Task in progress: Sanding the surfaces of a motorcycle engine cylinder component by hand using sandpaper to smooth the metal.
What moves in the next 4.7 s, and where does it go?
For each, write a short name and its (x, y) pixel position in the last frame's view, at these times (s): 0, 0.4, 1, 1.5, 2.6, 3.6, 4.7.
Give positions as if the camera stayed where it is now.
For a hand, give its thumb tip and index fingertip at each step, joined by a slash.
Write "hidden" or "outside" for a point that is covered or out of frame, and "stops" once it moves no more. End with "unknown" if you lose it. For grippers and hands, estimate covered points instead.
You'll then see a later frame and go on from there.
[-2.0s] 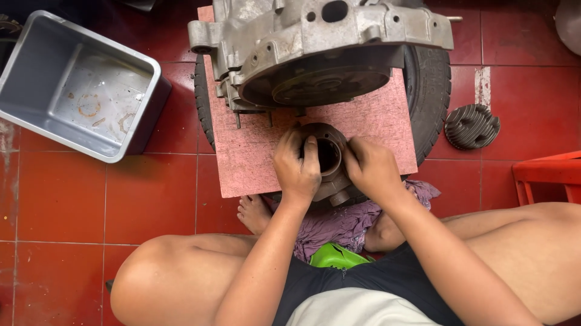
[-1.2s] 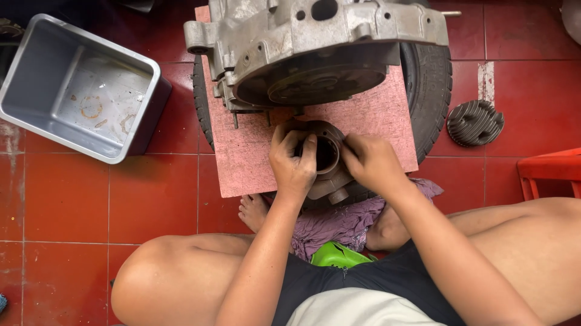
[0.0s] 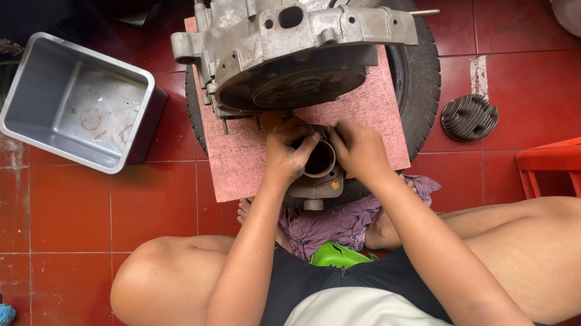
dark metal engine cylinder: (315, 162) (316, 159) (315, 155) (317, 164) (310, 146) (310, 148) (310, 141)
small piece of sandpaper: (335, 132) (341, 139) (347, 140) (327, 129) (336, 137) (332, 118) (343, 131)
left hand: (316, 130)/(316, 139) (314, 131)/(313, 137) (342, 153)/(320, 128) (343, 167)/(303, 137) (301, 138)/(301, 124) (300, 139)/(302, 123) (300, 135)/(297, 117)
right hand: (330, 132)/(340, 141) (336, 143)/(348, 156) (342, 140)/(347, 156) (324, 136)/(338, 141) (332, 134)/(339, 144) (327, 117)/(339, 129) (334, 133)/(342, 149)

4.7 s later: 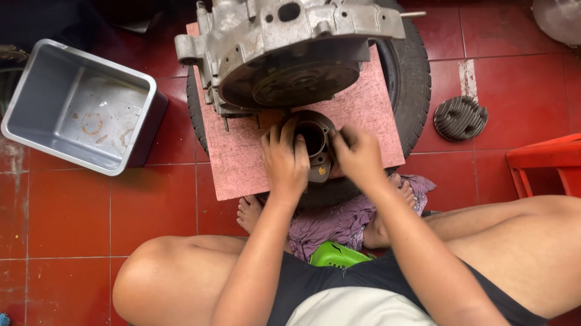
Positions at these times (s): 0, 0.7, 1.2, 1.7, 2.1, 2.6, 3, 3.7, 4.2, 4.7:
small piece of sandpaper: (340, 135) (336, 130) (330, 122) (336, 143) (335, 143) (333, 138) (334, 139) (335, 131) (336, 135) (331, 124)
left hand: (299, 139)/(296, 122) (333, 152)/(302, 128) (302, 141)/(297, 130) (302, 144)/(298, 131) (304, 144)/(296, 128) (304, 143)/(295, 125) (305, 145)/(297, 126) (306, 148)/(299, 125) stops
right hand: (332, 137)/(339, 152) (328, 129)/(339, 145) (325, 124)/(335, 135) (329, 136)/(338, 151) (329, 137)/(339, 152) (329, 133)/(338, 149) (331, 137)/(339, 148) (327, 133)/(337, 144) (328, 134)/(338, 144) (325, 126)/(337, 138)

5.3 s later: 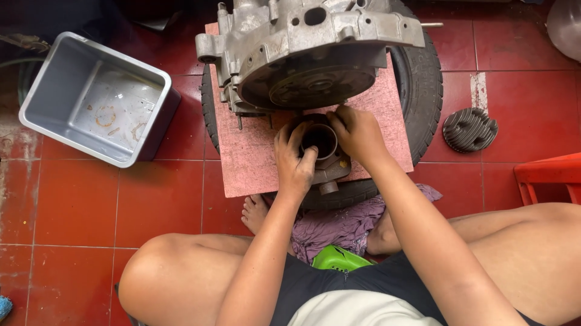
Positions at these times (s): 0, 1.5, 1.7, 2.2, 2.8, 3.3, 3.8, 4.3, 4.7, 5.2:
dark metal engine cylinder: (320, 149) (327, 162) (319, 165) (317, 167) (311, 163) (315, 160) (309, 157) (311, 162) (312, 164) (316, 168)
small piece of sandpaper: (334, 113) (338, 134) (341, 145) (342, 157) (326, 132) (321, 130) (321, 136) (337, 149) (334, 150) (325, 143)
left hand: (318, 152)/(313, 126) (319, 161)/(314, 144) (310, 156)/(313, 143) (313, 159)/(297, 143) (314, 151)/(297, 133) (316, 154)/(292, 129) (309, 166)/(278, 136) (310, 173)/(287, 131) (310, 178)/(293, 134) (306, 180)/(299, 132)
right hand: (331, 120)/(340, 128) (337, 134)/(348, 143) (338, 149)/(349, 157) (337, 157)/(347, 170) (326, 140)/(336, 149) (322, 139)/(332, 142) (319, 145)/(329, 148) (331, 149)/(339, 162) (329, 150)/(337, 160) (324, 146)/(335, 152)

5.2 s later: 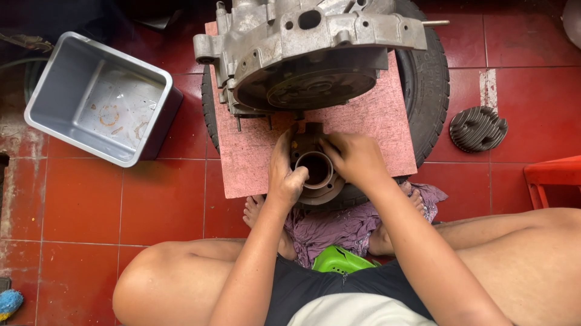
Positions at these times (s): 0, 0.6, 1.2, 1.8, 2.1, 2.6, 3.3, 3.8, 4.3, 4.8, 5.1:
small piece of sandpaper: (325, 140) (326, 141) (322, 141) (312, 124) (321, 130) (312, 129) (331, 136) (320, 126) (316, 122) (335, 133) (321, 121)
right hand: (324, 143)/(334, 150) (323, 148)/(340, 153) (317, 146)/(332, 151) (315, 134)/(326, 135) (321, 138)/(332, 139) (315, 137)/(326, 137) (329, 139)/(339, 141) (323, 130)/(332, 132) (318, 131)/(329, 132) (332, 136)/(346, 141) (324, 127)/(341, 133)

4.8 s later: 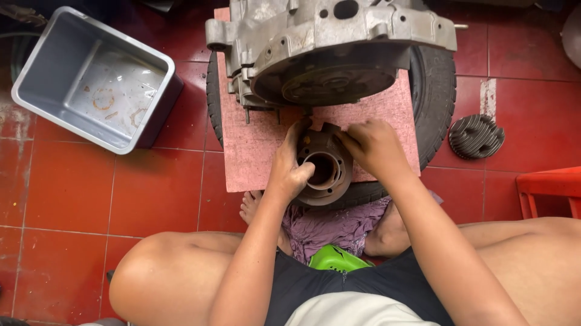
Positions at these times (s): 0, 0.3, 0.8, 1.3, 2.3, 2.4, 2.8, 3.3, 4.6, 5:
dark metal engine cylinder: (322, 167) (321, 163) (323, 163) (321, 165) (322, 157) (321, 155) (319, 154) (322, 152) stops
small piece of sandpaper: (342, 132) (330, 119) (331, 119) (324, 125) (356, 155) (355, 143) (356, 154) (357, 145) (352, 133) (353, 143)
left hand: (309, 168)/(310, 118) (310, 169)/(310, 120) (310, 166)/(309, 118) (308, 167)/(307, 118) (313, 163)/(300, 123) (315, 163)/(301, 125) stops
right hand: (340, 136)/(353, 141) (332, 126)/(349, 133) (331, 123)/(342, 128) (327, 132)/(335, 134) (352, 152)/(358, 170) (351, 142)/(358, 159) (351, 146)/(356, 164) (351, 139)/(358, 158) (348, 131)/(359, 147) (350, 141)/(360, 154)

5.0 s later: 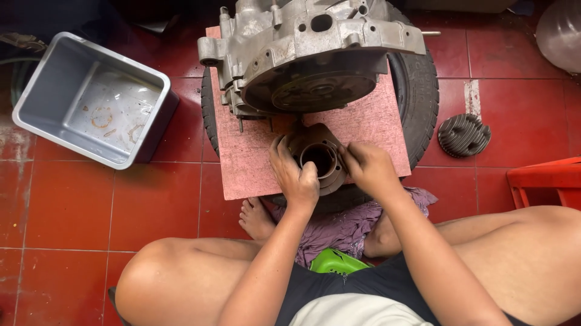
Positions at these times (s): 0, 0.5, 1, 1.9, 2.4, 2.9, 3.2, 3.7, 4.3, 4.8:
small piece of sandpaper: (345, 149) (343, 143) (349, 143) (345, 132) (345, 126) (351, 138) (349, 135) (345, 124) (349, 156) (351, 159)
left hand: (312, 166)/(294, 135) (312, 168)/(293, 136) (311, 167)/(291, 135) (310, 166)/(287, 134) (310, 167)/(289, 135) (310, 164)/(290, 134) (309, 163)/(289, 133) (309, 160)/(288, 132) (322, 156)/(309, 128) (341, 171)/(312, 131)
right hand: (342, 147)/(352, 159) (339, 144)/(350, 158) (343, 140)/(351, 159) (341, 132)/(349, 148) (340, 130)/(349, 148) (343, 136)/(350, 155) (343, 134)/(350, 152) (341, 130)/(348, 146) (347, 154)/(353, 165) (345, 157)/(352, 170)

